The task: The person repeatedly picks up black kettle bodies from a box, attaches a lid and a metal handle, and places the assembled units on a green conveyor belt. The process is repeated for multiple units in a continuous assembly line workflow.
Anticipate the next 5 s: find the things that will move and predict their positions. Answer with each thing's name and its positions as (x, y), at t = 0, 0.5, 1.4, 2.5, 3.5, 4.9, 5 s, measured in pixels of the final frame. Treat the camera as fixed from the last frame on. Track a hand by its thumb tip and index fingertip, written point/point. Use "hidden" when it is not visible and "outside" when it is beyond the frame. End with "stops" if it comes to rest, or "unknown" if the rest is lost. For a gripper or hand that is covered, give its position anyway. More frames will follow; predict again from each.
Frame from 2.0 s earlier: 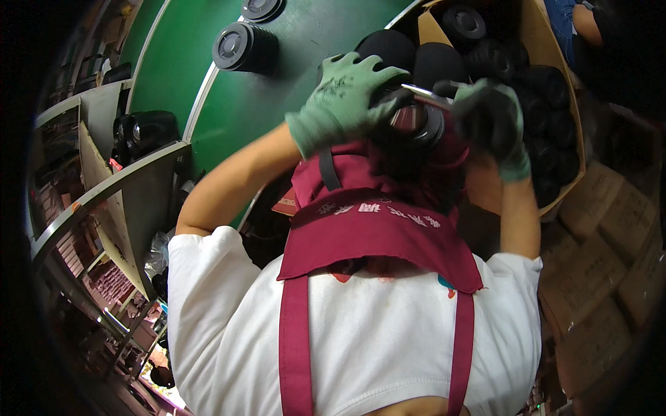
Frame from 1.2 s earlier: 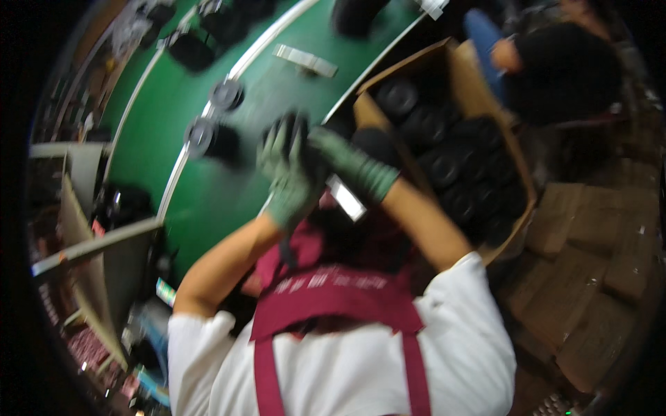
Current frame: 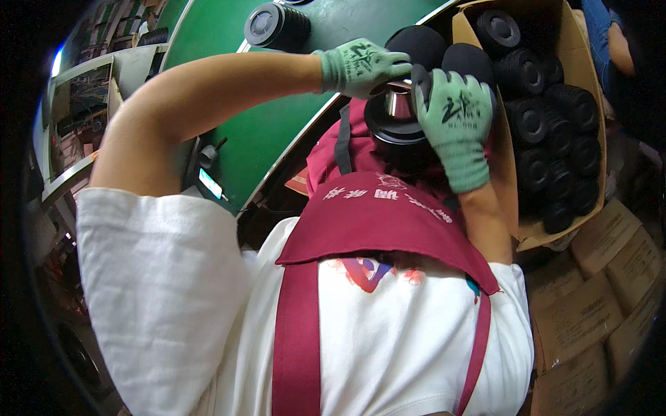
black kettle body: (404, 140) (404, 140) (404, 140) (420, 161) outside outside outside
metal T-handle wrench: (400, 96) (419, 109) (424, 115) (387, 3) hidden (372, 2) (372, 2)
black kettle body: (178, 93) (178, 93) (178, 93) (178, 93) (176, 89) (268, 125) (286, 118)
left hand: (386, 89)/(405, 70) (399, 105)/(425, 92) (444, 113)/(456, 120) (375, 181)/(394, 169) (199, 79)/(182, 79) (273, 141)/(286, 120) (303, 140)/(295, 116)
right hand: (416, 82)/(436, 84) (428, 128)/(430, 139) (388, 140)/(387, 131) (409, 9)/(407, 3) outside (287, 109)/(283, 98) (266, 58)/(271, 45)

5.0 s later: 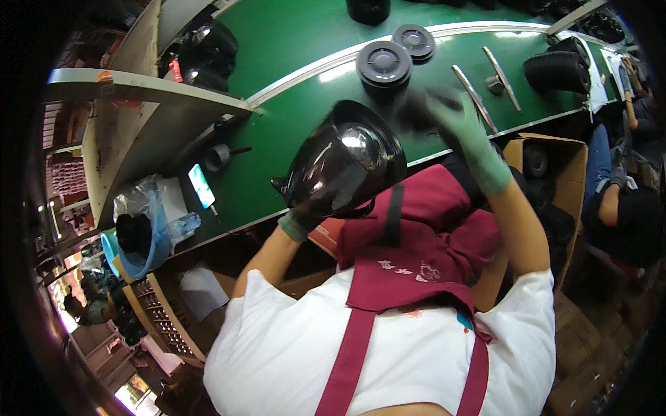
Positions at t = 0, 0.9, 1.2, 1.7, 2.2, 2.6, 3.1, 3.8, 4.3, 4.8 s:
black kettle body: (341, 161) (411, 189) (423, 195) (428, 216) (446, 219) (456, 217) (460, 216) (488, 241) (486, 254) (484, 225)
round black base cap: (383, 62) (489, 193) (497, 208) (498, 231) (515, 237) (526, 234) (518, 226) hidden hidden (497, 216)
left hand: (351, 193)/(352, 165) (352, 189)/(360, 173) (362, 190)/(369, 171) (384, 185)/(395, 162) (395, 193)/(405, 168) (409, 188)/(416, 165) (417, 200)/(445, 165) (474, 284)/(497, 254) (474, 295)/(489, 270) (463, 239)/(491, 199)
right hand: (412, 112)/(405, 96) (498, 211)/(491, 154) (507, 208)/(495, 161) (508, 212)/(482, 193) (506, 237)/(513, 186) (514, 226)/(510, 183) (523, 204)/(498, 177) (496, 230)/(497, 202) (508, 234)/(508, 208) (517, 182)/(518, 168)

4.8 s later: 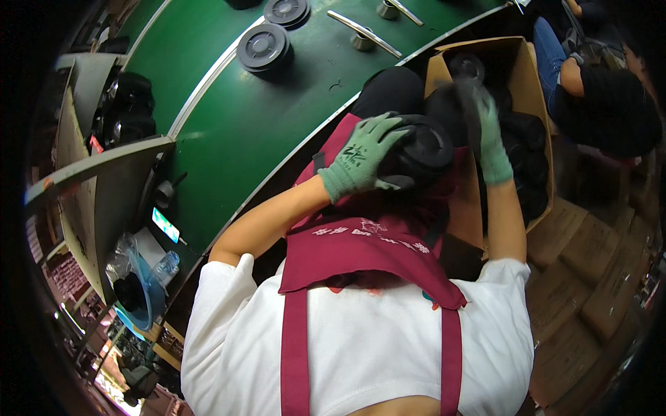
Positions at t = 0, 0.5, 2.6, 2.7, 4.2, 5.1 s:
metal T-handle wrench: (363, 36) (433, 92) hidden hidden (438, 154) (359, 39)
black kettle body: (414, 158) (414, 170) (414, 170) (414, 170) (414, 170) (401, 179)
round black base cap: (424, 142) (430, 133) (403, 155) (402, 155) (419, 157) (405, 170)
left hand: (399, 180)/(410, 127) (398, 98)/(413, 49) (414, 140)/(391, 117) (413, 140)/(392, 113) (440, 153)/(456, 158) (367, 218)/(389, 180)
right hand: (438, 98)/(434, 83) (457, 109)/(449, 85) (388, 88)/(383, 78) (391, 90)/(386, 80) (414, 185)/(423, 201) (365, 57)/(379, 59)

